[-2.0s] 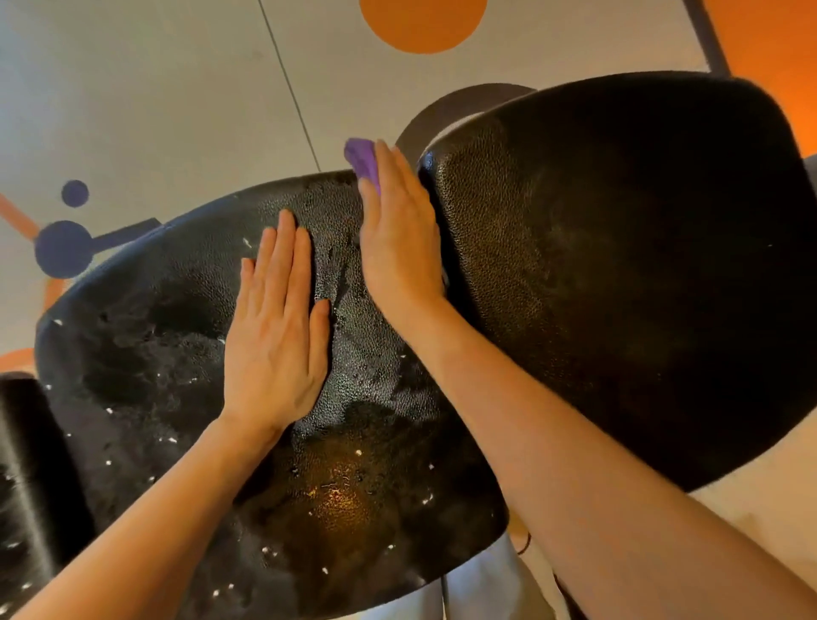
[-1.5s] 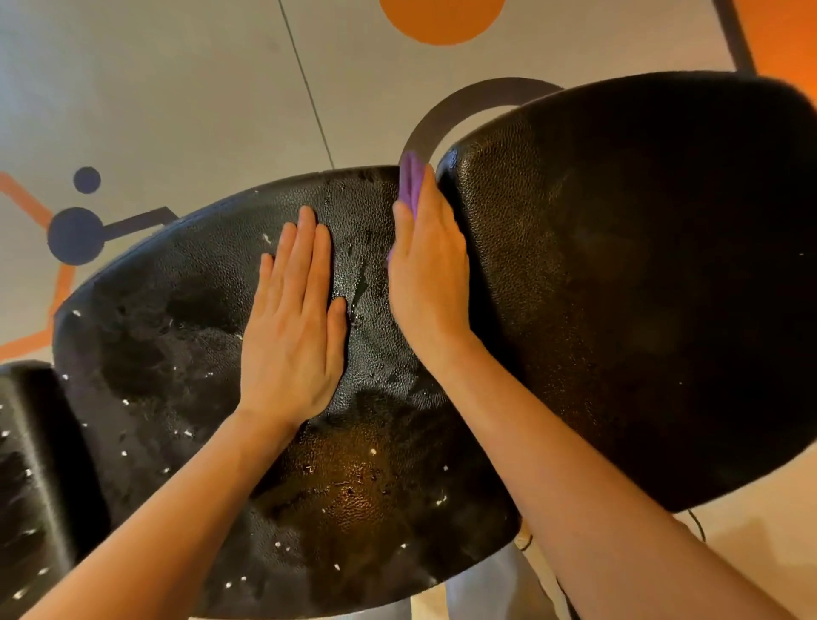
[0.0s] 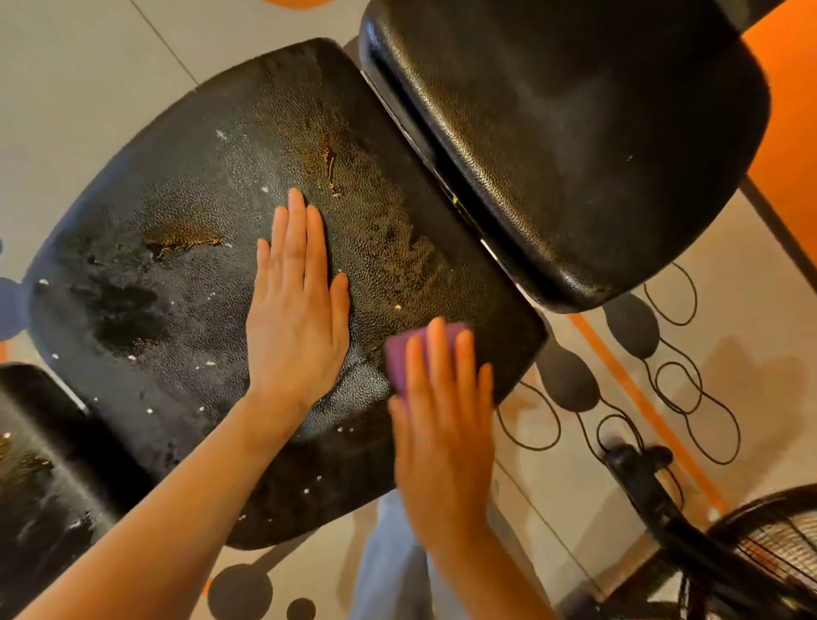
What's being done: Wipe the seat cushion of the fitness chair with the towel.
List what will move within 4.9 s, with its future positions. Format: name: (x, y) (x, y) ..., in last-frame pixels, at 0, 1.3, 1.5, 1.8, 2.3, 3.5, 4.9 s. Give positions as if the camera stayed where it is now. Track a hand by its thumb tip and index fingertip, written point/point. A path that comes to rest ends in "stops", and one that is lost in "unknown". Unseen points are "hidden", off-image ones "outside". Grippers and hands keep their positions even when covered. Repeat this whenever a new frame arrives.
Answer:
purple towel: (421, 362) (377, 285) (351, 265) (388, 198) (246, 246) (141, 162) (213, 344)
left hand: (337, 268)/(307, 205) (223, 285)/(177, 229) (224, 286)/(176, 227) (222, 288)/(175, 229) (217, 290)/(177, 235) (189, 294)/(140, 235) (119, 344)/(52, 297)
right hand: (394, 394)/(415, 337) (371, 314)/(375, 249) (322, 303)/(339, 233) (367, 223)/(397, 164) (247, 290)/(227, 219) (161, 204)/(120, 138) (230, 389)/(185, 336)

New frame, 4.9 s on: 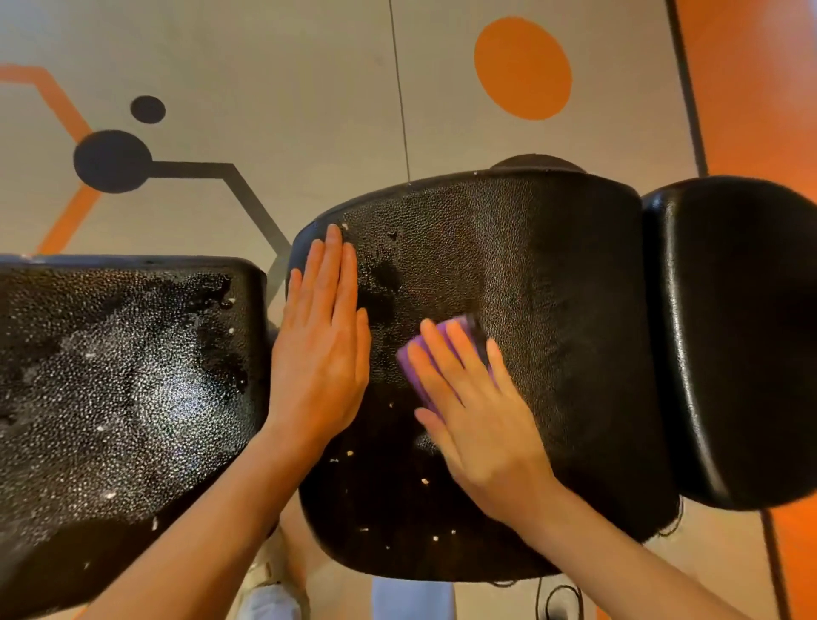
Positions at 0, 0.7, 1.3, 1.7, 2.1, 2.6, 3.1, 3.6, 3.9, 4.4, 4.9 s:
purple towel: (434, 358) (543, 291) (465, 415) (450, 443) (489, 469) (558, 493) (395, 519) (339, 368) (331, 412) (325, 232) (400, 228)
left hand: (358, 309)/(342, 242) (373, 370)/(367, 301) (377, 383)/(369, 316) (380, 379)/(371, 316) (381, 383)/(373, 316) (379, 383)/(372, 316) (239, 385)/(227, 304) (220, 387)/(206, 312) (217, 389)/(204, 311) stops
right hand: (420, 404)/(417, 338) (513, 311)/(551, 263) (444, 446)/(460, 383) (436, 477)/(456, 413) (473, 502)/(502, 442) (535, 514)/(571, 460) (383, 566)/(372, 504) (327, 410)/(327, 349) (324, 448)/(312, 387) (314, 262)/(317, 205) (375, 249)/(411, 201)

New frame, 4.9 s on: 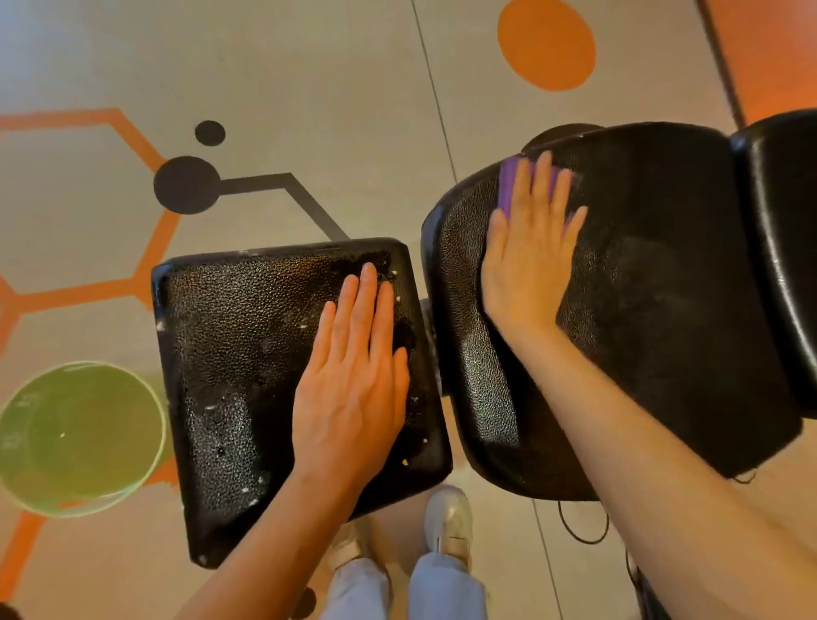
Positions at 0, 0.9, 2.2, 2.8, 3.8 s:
purple towel: (526, 192) (461, 206) (557, 144) (501, 158) (654, 119)
left hand: (399, 343)/(376, 281) (397, 347)/(378, 282) (431, 234)/(420, 211) (453, 138)/(456, 158) (478, 126)/(490, 159)
right hand: (505, 214)/(532, 166) (450, 237)/(449, 186) (552, 120)/(540, 137) (498, 143)/(491, 159) (671, 84)/(644, 120)

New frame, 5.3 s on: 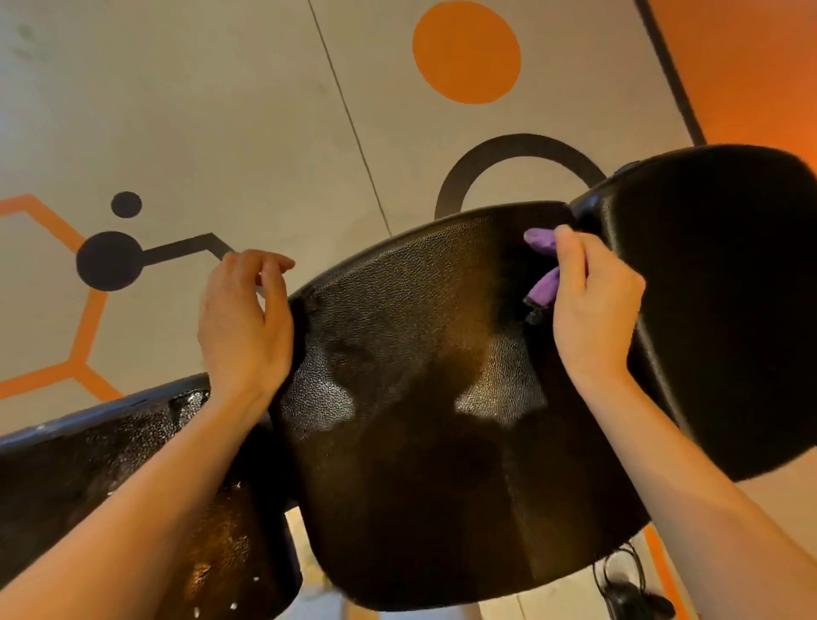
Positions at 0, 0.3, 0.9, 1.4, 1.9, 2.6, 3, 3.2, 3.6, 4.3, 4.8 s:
purple towel: (545, 268) (551, 404) outside outside (579, 573) (583, 550) (548, 558) (559, 544) (522, 567) (414, 619) (368, 609)
left hand: (262, 259)/(290, 264) (253, 344)/(282, 343) (493, 513)/(503, 498) (584, 559)/(596, 532) (559, 556)/(581, 524) (556, 550)/(585, 529) (479, 550)/(515, 533) (447, 557)/(486, 541) (446, 558)/(485, 542) (408, 546)/(449, 534) (397, 535)/(436, 523)
right hand: (570, 227)/(533, 225) (587, 371)/(541, 356) outside/(674, 611) outside (585, 576)/(611, 550) (581, 555)/(612, 532) (546, 567)/(576, 543) (562, 550)/(593, 527) (516, 574)/(551, 552) (400, 619)/(455, 618) (362, 601)/(415, 610)

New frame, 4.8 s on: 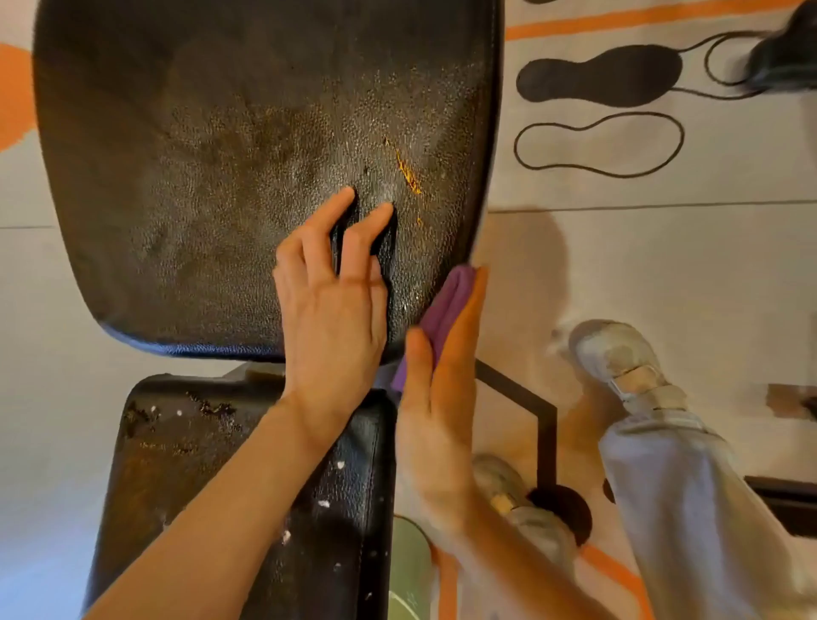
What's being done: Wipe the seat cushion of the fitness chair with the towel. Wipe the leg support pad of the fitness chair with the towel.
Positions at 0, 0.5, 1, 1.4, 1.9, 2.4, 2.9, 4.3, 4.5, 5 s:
purple towel: (437, 323) (422, 384) (387, 415) (290, 406) (217, 398) (175, 400) (278, 412) (273, 615) (283, 463) (261, 482)
left hand: (365, 258)/(376, 206) (359, 252)/(371, 206) (211, 448)/(181, 394) (164, 541)/(138, 489) (148, 545)/(140, 489) (154, 547)/(147, 492) (174, 538)/(148, 489) (182, 538)/(176, 485) (176, 542)/(175, 486) (173, 544)/(173, 486)
right hand: (415, 325)/(474, 270) (405, 390)/(431, 321) (383, 416)/(359, 355) (283, 419)/(279, 384) (205, 416)/(209, 382) (170, 413)/(161, 380) (267, 414)/(250, 383) outside/(276, 574) (263, 486)/(292, 403) (249, 505)/(262, 431)

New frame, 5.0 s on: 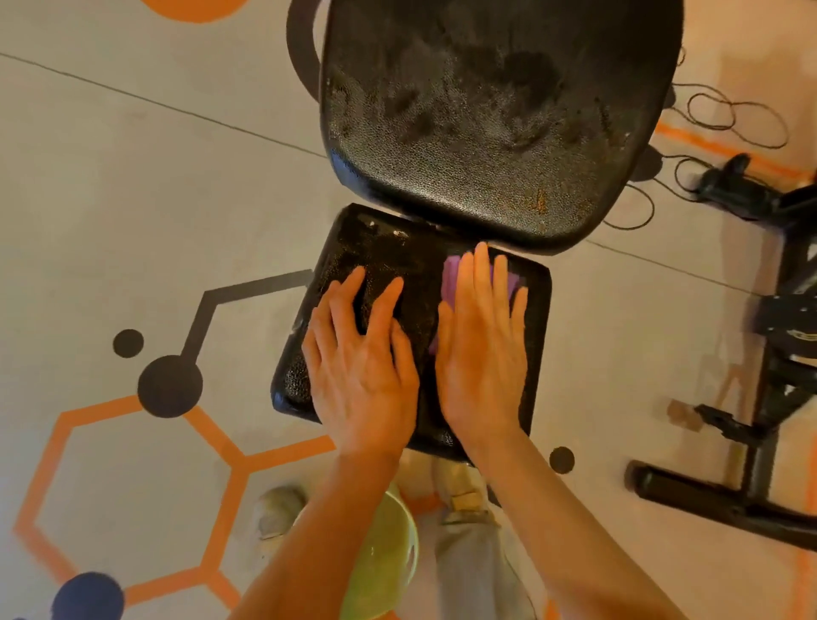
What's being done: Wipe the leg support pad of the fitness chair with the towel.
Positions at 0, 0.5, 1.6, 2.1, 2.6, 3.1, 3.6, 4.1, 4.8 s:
purple towel: (465, 294) (422, 386) (404, 292) (435, 274) (342, 364) (335, 274) (324, 248) (277, 347) (278, 387)
left hand: (388, 322)/(387, 282) (361, 334)/(368, 288) (356, 336)/(368, 287) (307, 353)/(301, 307) (304, 350)/(299, 307) (262, 400)/(255, 344) (268, 397)/(253, 342) (269, 393)/(239, 344) (209, 397)/(214, 336)
right hand: (455, 307)/(474, 258) (403, 398)/(412, 338) (398, 301)/(403, 250) (428, 277)/(436, 224) (342, 372)/(327, 313) (328, 276)/(321, 225) (310, 229)/(307, 218) (266, 350)/(267, 358) (250, 366)/(256, 368)

